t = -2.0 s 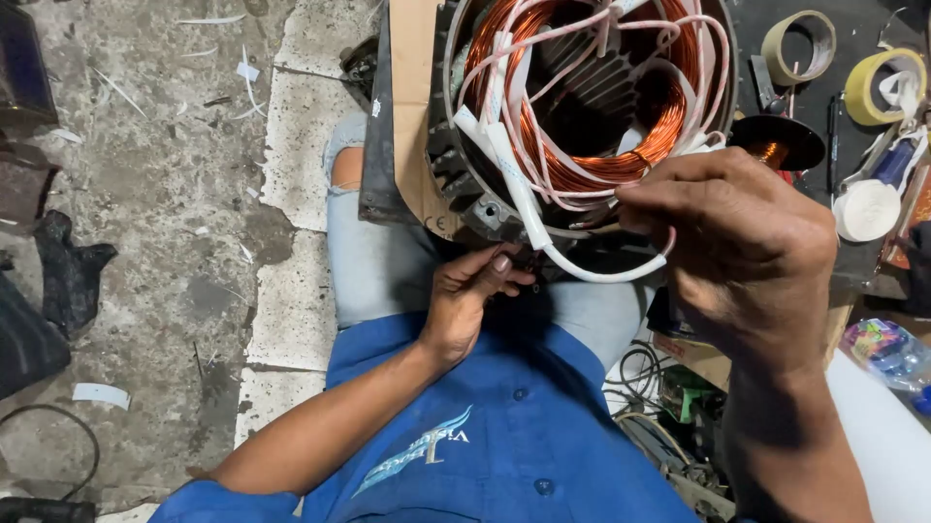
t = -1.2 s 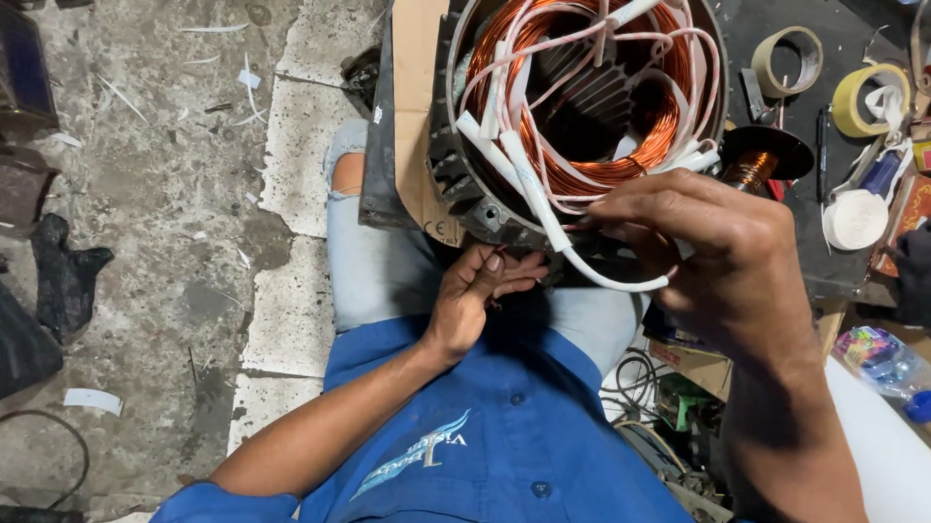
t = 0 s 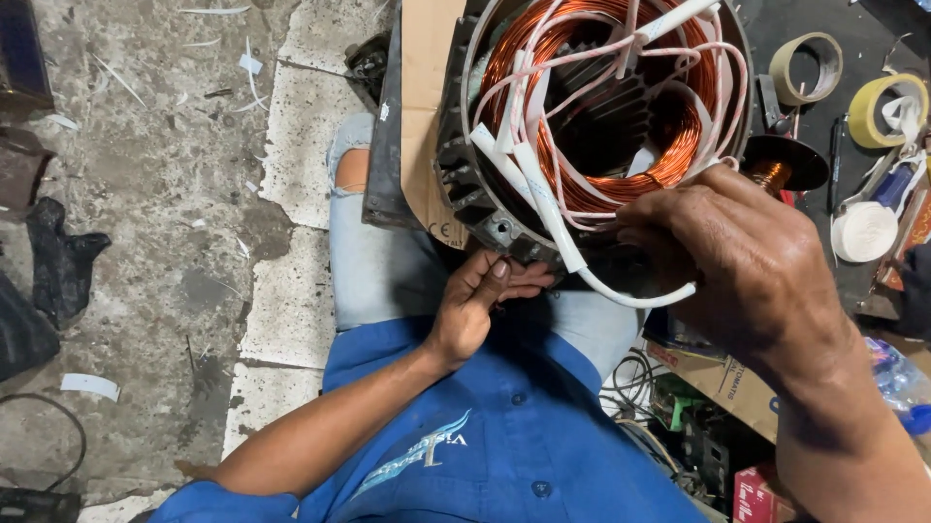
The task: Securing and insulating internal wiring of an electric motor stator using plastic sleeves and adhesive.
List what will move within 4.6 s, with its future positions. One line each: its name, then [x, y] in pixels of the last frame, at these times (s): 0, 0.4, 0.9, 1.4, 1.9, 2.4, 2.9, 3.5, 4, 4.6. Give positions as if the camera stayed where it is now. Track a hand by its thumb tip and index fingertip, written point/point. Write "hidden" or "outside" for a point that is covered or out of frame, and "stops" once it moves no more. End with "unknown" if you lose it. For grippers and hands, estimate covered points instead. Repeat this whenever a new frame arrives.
white-sleeved lead wire: [554, 224] [544, 225] [534, 220] [548, 222] [530, 222] [516, 217] [508, 215] [515, 216] [529, 242] [532, 277]
red wires with ring terminals: [532, 282] [538, 281] [538, 285] [534, 284] [526, 288] [522, 287] [523, 289] [519, 298] hidden hidden
left hand: [500, 269]/[519, 274] [499, 269]/[525, 269] [503, 272]/[527, 254] [502, 271]/[526, 268] [504, 272]/[525, 265] [506, 273]/[524, 251] [508, 272]/[530, 262] [506, 269]/[523, 276] [499, 288]/[518, 278] [481, 296]/[494, 288]
right hand: [640, 239]/[628, 214] [624, 232]/[624, 222] [614, 237]/[621, 225] [631, 280]/[594, 228] [625, 273]/[595, 231] [627, 273]/[595, 228] [626, 274]/[592, 235] [629, 241]/[620, 231] [640, 252]/[629, 239] [630, 250]/[644, 228]

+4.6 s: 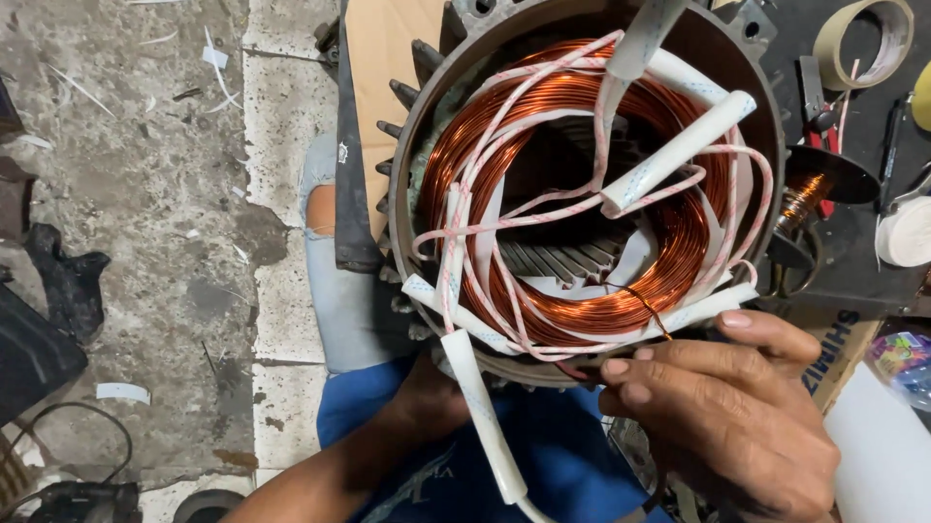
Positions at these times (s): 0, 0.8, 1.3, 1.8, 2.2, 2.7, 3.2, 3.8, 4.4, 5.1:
white-sleeved lead wire: [492, 436] [454, 343] [470, 343] [484, 334] [472, 330] [482, 370] [480, 368] [550, 337] [547, 356] [523, 377]
red wires with ring terminals: hidden [496, 363] [509, 378] [527, 366] [537, 365] [524, 363] [513, 354] [514, 354] [515, 352] [517, 335]
left hand: [471, 336]/[486, 326] [485, 327]/[491, 309] [506, 328]/[527, 303] [509, 316]/[524, 287] [517, 309]/[526, 290] [512, 313]/[517, 307] [505, 313]/[500, 319] [503, 324]/[490, 330] [514, 327]/[507, 320] [509, 321]/[519, 303]
right hand: [609, 398]/[624, 385] [567, 366]/[567, 362] [596, 385]/[582, 390] [603, 380]/[572, 366] [588, 383]/[569, 377] [590, 402]/[580, 413] [574, 413]/[556, 410] [639, 389]/[610, 386] [623, 424]/[595, 404] [570, 422]/[560, 413]

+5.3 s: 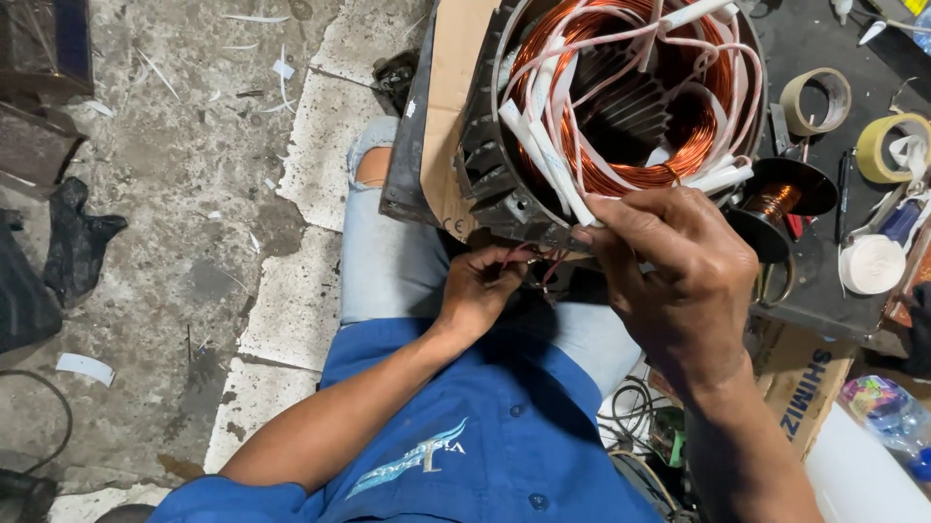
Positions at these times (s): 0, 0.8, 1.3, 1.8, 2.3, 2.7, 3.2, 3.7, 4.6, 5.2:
white-sleeved lead wire: [563, 179] [553, 173] [562, 161] [555, 156] [549, 151] [551, 153] [554, 159] [562, 171] stops
left hand: [516, 277]/[528, 263] [500, 301]/[516, 297] [506, 300]/[529, 292] [520, 309]/[529, 307] [514, 302]/[527, 321] [515, 300]/[525, 306] [507, 298]/[482, 281] [526, 123]/[540, 118] [516, 155]/[544, 130] [528, 152]/[530, 147]
right hand: [588, 229]/[595, 196] [568, 223]/[582, 196] [582, 210]/[592, 166] [576, 194]/[578, 171] [567, 189]/[574, 172] [572, 190]/[577, 167] [573, 202]/[582, 177] [579, 201]/[587, 198] [573, 209]/[586, 191] [569, 217]/[584, 195]

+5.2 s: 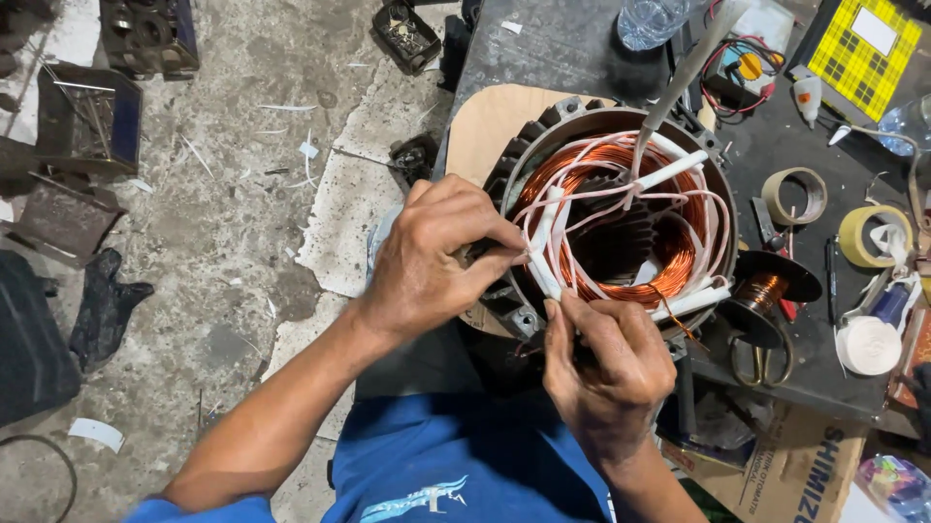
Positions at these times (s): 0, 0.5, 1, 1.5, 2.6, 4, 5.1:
white-sleeved lead wire: [544, 273] [553, 298] [554, 304] [550, 304] [541, 285] [543, 284] [559, 307]
left hand: [520, 258]/[521, 256] [508, 254]/[541, 260] [510, 261]/[531, 267] [512, 262]/[521, 265] [510, 269]/[528, 265] [529, 263]/[540, 234] [541, 285]/[544, 278]
right hand: [557, 310]/[570, 294] [574, 268]/[583, 254] [556, 229]/[559, 231] [563, 272]/[564, 221] [549, 318]/[561, 298] [551, 321]/[557, 314] [621, 353]/[634, 343]

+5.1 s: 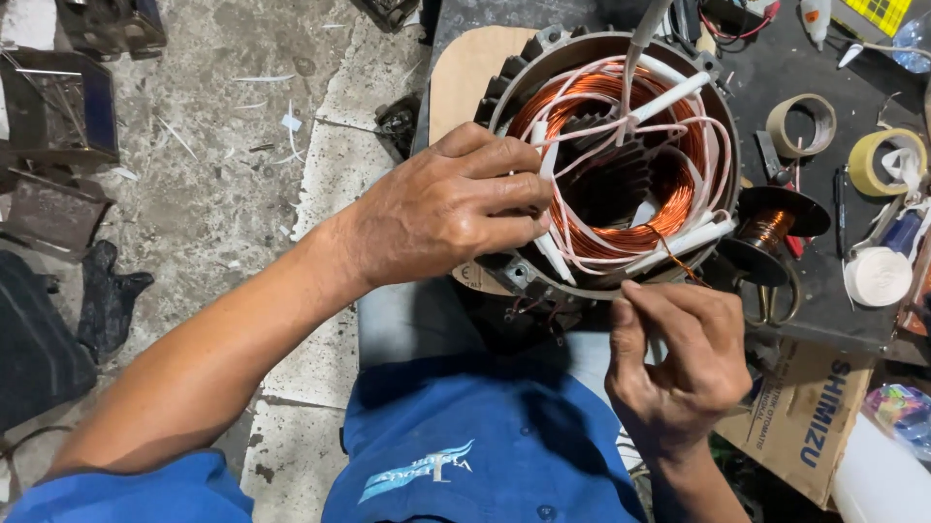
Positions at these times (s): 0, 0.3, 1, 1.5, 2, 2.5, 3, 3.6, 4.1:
white-sleeved lead wire: [650, 20] [650, 20] [650, 20] [650, 20] [650, 20] [650, 20] [650, 20] [650, 20] outside
red wires with ring terminals: [535, 311] [535, 311] [535, 311] [535, 311] [510, 314] [519, 331] [541, 330] stops
left hand: [529, 231]/[532, 223] [517, 233]/[536, 222] [514, 220]/[527, 219] [540, 234]/[510, 226] [545, 252]/[521, 235] [545, 249]/[532, 226] [554, 249]/[552, 226] [545, 256]/[541, 229] [544, 259]/[534, 242]
right hand: [620, 297]/[632, 285] [567, 293]/[575, 276] [556, 270]/[568, 272] [612, 335]/[606, 333] [500, 321]/[496, 320] [503, 349]/[496, 347] [534, 358]/[541, 340] [629, 201]/[646, 163] [601, 166]/[604, 134]

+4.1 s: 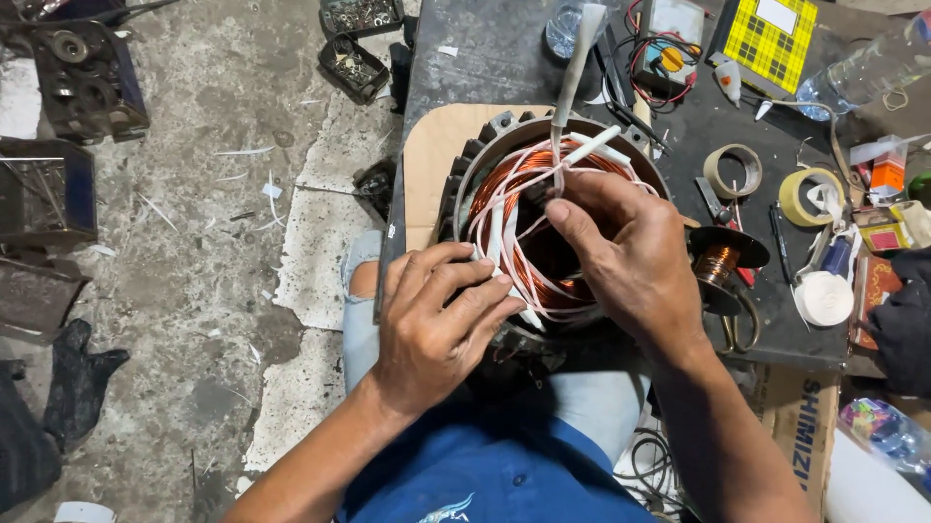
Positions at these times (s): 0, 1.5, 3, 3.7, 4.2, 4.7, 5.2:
white-sleeved lead wire: [576, 65] [520, 230] [511, 275] [554, 304] [547, 310] [550, 313] [549, 329]
left hand: [517, 300]/[506, 285] [520, 309]/[506, 231] [523, 300]/[477, 216] [521, 301]/[531, 283] [515, 298]/[528, 294] stops
right hand: [556, 214]/[556, 186] [567, 281]/[569, 275] [555, 294]/[558, 285] [597, 283]/[593, 247] [566, 287]/[551, 266] [568, 281]/[559, 268] [574, 323]/[555, 298]

